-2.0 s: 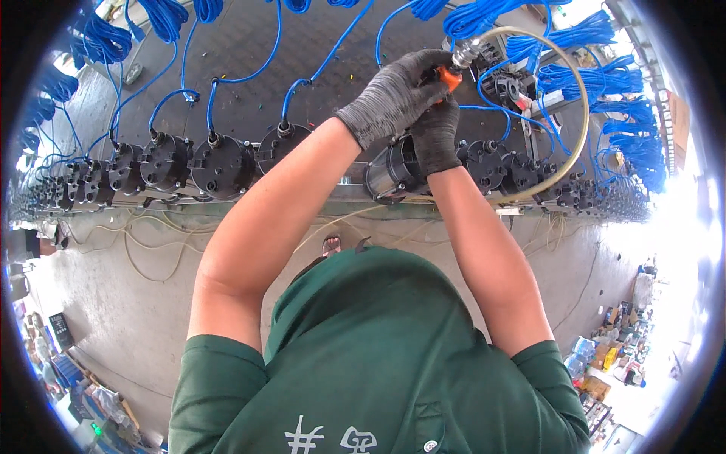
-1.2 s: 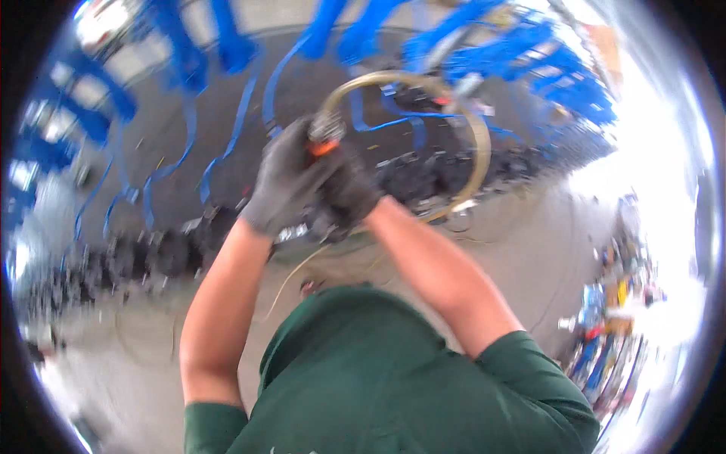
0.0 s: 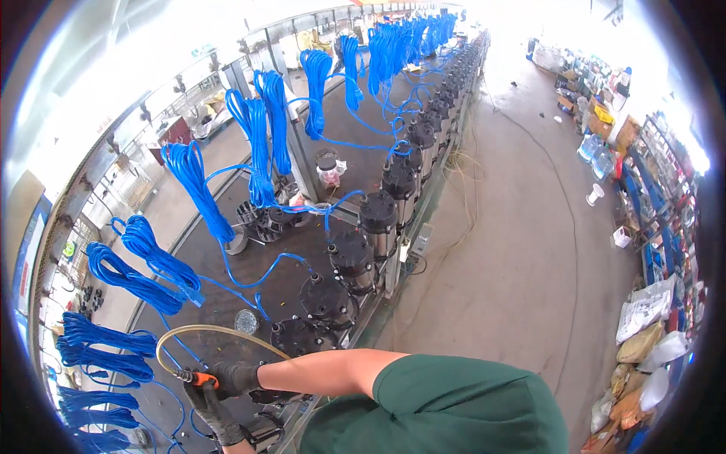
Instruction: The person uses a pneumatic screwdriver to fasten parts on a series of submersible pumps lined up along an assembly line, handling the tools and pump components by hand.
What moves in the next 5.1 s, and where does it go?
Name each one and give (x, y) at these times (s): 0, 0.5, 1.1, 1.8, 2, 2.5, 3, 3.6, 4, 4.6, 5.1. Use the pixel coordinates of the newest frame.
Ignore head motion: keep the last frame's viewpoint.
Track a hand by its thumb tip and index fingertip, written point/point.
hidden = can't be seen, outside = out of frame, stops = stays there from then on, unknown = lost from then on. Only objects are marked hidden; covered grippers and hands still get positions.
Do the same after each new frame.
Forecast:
orange pneumatic screwdriver: (204, 379) (207, 377) (218, 367) (220, 367) (220, 367) (221, 362) (220, 360) (262, 321) (286, 311) (292, 319) (290, 320)
black and steel submersible pump: (256, 429) (256, 429) (256, 429) (267, 381) (261, 389) (266, 385) (263, 387) (260, 391) (265, 377) (252, 367) (247, 374)
left hand: (204, 385)/(191, 374) (208, 389)/(192, 377) (222, 371)/(193, 362) (278, 377)/(251, 369) (270, 383)/(245, 372) (272, 380)/(248, 373) (268, 382)/(247, 373) (270, 384)/(242, 372) (263, 356)/(248, 348) (226, 331)/(233, 338) (216, 348)/(224, 343)
right hand: (215, 397)/(199, 384) (215, 400)/(199, 385) (213, 360)/(209, 369) (226, 388)/(221, 378) (230, 389)/(217, 373) (230, 385)/(216, 372) (230, 385)/(215, 370) (261, 320)/(246, 320) (281, 315)/(270, 316) (282, 327)/(273, 322) (280, 331)/(270, 325)

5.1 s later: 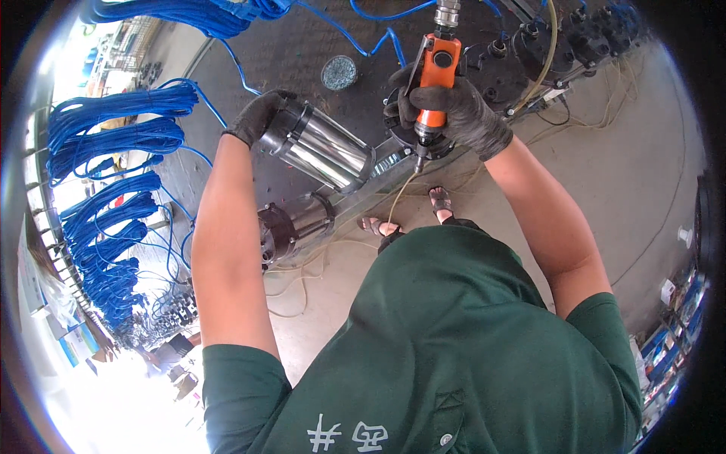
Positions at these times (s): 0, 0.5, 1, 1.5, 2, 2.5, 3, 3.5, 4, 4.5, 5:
orange pneumatic screwdriver: (434, 86) (428, 84) (435, 87) (432, 89) (469, 92) (567, 114) (507, 43) (493, 59) (493, 59) (493, 62) (499, 59)
black and steel submersible pump: (318, 145) (317, 153) (332, 184) (330, 197) (325, 199) (325, 196) (327, 193) (316, 194) stops
black and steel submersible pump: (411, 125) (411, 125) (411, 125) (411, 125) (411, 125) (411, 125) (411, 125) (454, 116) (449, 109) (448, 123) (444, 119)
left hand: (283, 102)/(296, 96) (287, 116)/(299, 101) (333, 197)/(316, 166) (328, 183)/(297, 176) (328, 178)/(310, 162) (316, 169)/(307, 159) (305, 178)/(296, 164) (443, 126)/(418, 81) (437, 113)/(401, 88) (430, 128)/(403, 94) (427, 97)/(392, 87)
right hand: (414, 96)/(393, 82) (412, 96)/(391, 82) (414, 102)/(394, 87) (418, 100)/(399, 83) (461, 87)/(432, 74) (568, 114)/(540, 77) (498, 58)/(482, 38) (488, 87)/(461, 61) (489, 89)/(463, 61) (487, 93)/(462, 63) (493, 89)/(466, 61)

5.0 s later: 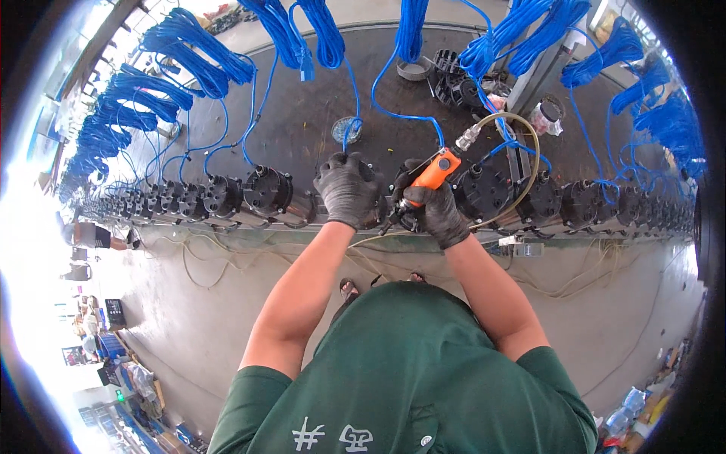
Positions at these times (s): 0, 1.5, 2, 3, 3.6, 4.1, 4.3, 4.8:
orange pneumatic screwdriver: (431, 178) (404, 185) (407, 189) (348, 137) (351, 140) (349, 132) (340, 137) (343, 130)
black and steel submersible pump: (361, 193) (361, 195) (344, 189) (345, 188) (345, 191) (295, 174) stops
left hand: (376, 179)/(359, 160) (414, 238)/(422, 235) (362, 253)/(368, 252) (359, 199)/(360, 194) (361, 203)/(363, 196) (361, 192)/(360, 168) (358, 193)/(359, 165) (354, 185)/(360, 155)
right hand: (410, 194)/(409, 169) (375, 193)/(386, 170) (375, 196)/(379, 185) (321, 147)/(338, 122) (329, 157)/(333, 139) (328, 150)/(335, 134) (318, 152)/(328, 134) (322, 145)/(328, 132)

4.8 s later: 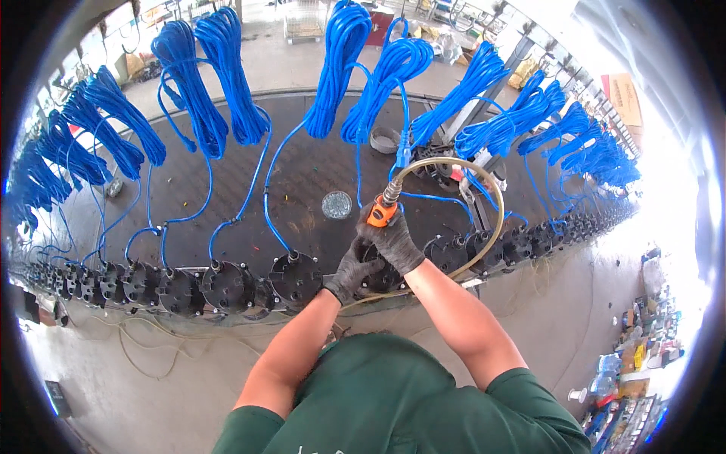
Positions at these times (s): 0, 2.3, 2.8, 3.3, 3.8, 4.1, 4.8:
orange pneumatic screwdriver: (381, 213) (384, 261) (381, 260) (381, 257) (374, 256) (370, 255) (458, 246)
black and steel submersible pump: (375, 264) (367, 280) (367, 284) (367, 283) (373, 283) (389, 284) (408, 273)
left hand: (384, 265)/(374, 234) (376, 296)/(363, 271) (391, 291)/(377, 246) (386, 290)/(370, 250) (385, 287)/(372, 255) (375, 270)/(368, 251) (388, 266)/(383, 237)
right hand: (359, 228)/(362, 215) (359, 276)/(361, 263) stops

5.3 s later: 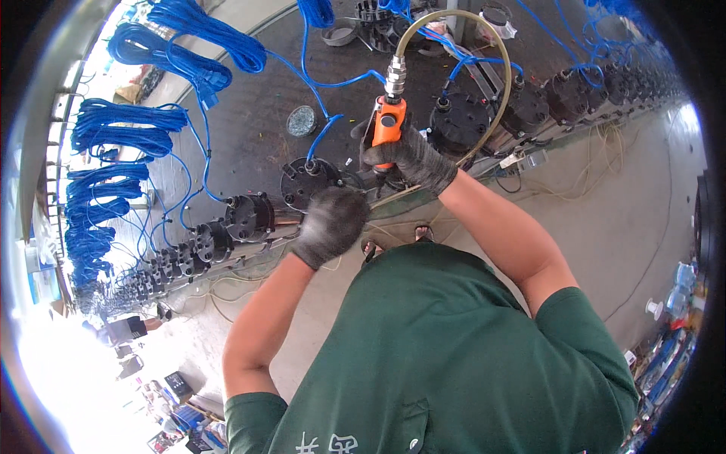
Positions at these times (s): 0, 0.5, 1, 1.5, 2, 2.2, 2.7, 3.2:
orange pneumatic screwdriver: (386, 132) (338, 139) (308, 162) (309, 160) (311, 153) (313, 155) (312, 156) (313, 149)
black and steel submersible pump: (318, 185) (323, 186) (319, 187) (301, 186) (302, 191) (299, 193) (303, 192) (305, 191)
left hand: (359, 220)/(365, 205) (384, 170)/(383, 160) (389, 172)/(387, 160) (368, 230)/(367, 210) (324, 205)/(300, 173) (329, 204)/(300, 175) stops
right hand: (369, 160)/(361, 135) (320, 177)/(312, 148) (302, 191)/(291, 168) (305, 188)/(296, 168) stops

